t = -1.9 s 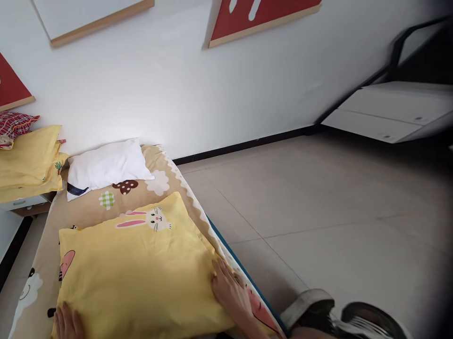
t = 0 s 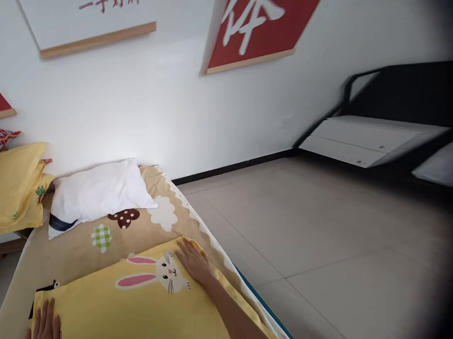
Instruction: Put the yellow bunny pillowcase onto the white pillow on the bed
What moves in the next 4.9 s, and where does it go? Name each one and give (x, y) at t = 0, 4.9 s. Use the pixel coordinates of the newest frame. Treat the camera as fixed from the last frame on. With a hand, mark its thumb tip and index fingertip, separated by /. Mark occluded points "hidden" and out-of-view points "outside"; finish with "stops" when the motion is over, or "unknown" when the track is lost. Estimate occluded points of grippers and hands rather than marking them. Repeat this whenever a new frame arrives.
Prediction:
pillow in yellow bunny pillowcase: (138, 306) outside
left hand: (55, 317)/(50, 295) outside
right hand: (177, 251)/(176, 242) (202, 305)/(214, 325)

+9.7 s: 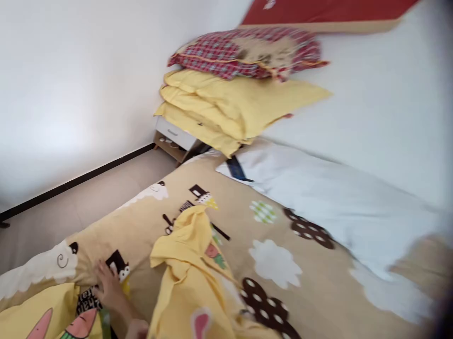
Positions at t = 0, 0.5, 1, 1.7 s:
empty yellow bunny pillowcase: (193, 287) (286, 320) outside outside

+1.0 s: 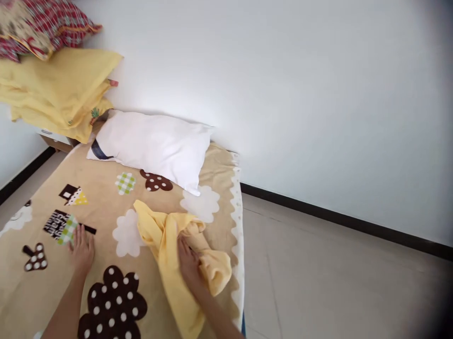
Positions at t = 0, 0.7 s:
right hand: (177, 256)/(175, 236) (179, 272)/(174, 261)

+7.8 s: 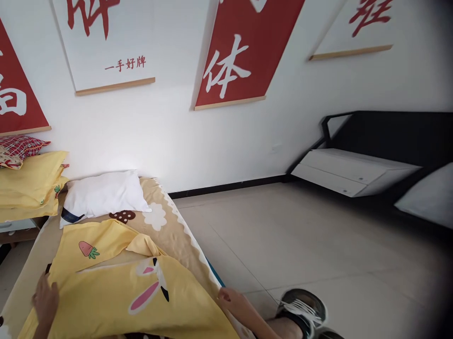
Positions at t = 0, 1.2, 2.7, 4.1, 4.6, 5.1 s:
empty yellow bunny pillowcase: (124, 287) (115, 269) (119, 276) (117, 259) (123, 273) (119, 267)
left hand: (57, 280)/(54, 269) (76, 277)/(72, 267) (76, 272)/(72, 266) (75, 277)/(71, 267) stops
right hand: (221, 300)/(218, 304) (154, 233)/(157, 241) (140, 260)/(141, 261) (141, 208)/(144, 216) (141, 202)/(140, 203) (163, 247)/(162, 248)

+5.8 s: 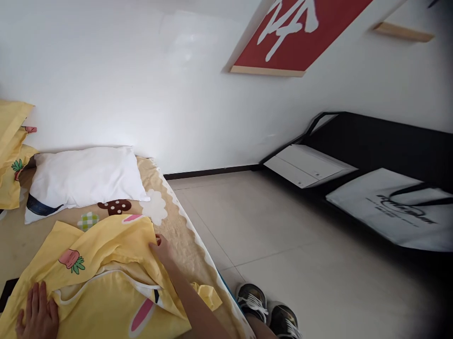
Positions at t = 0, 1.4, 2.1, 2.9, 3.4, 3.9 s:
empty yellow bunny pillowcase: (106, 281) (108, 281) (99, 304) outside outside outside
left hand: (50, 298)/(41, 279) (50, 299)/(42, 282) (47, 301)/(41, 284) outside outside/(165, 338) outside
right hand: (155, 240)/(152, 237) (162, 246)/(161, 250) (141, 325)/(146, 322) outside outside outside

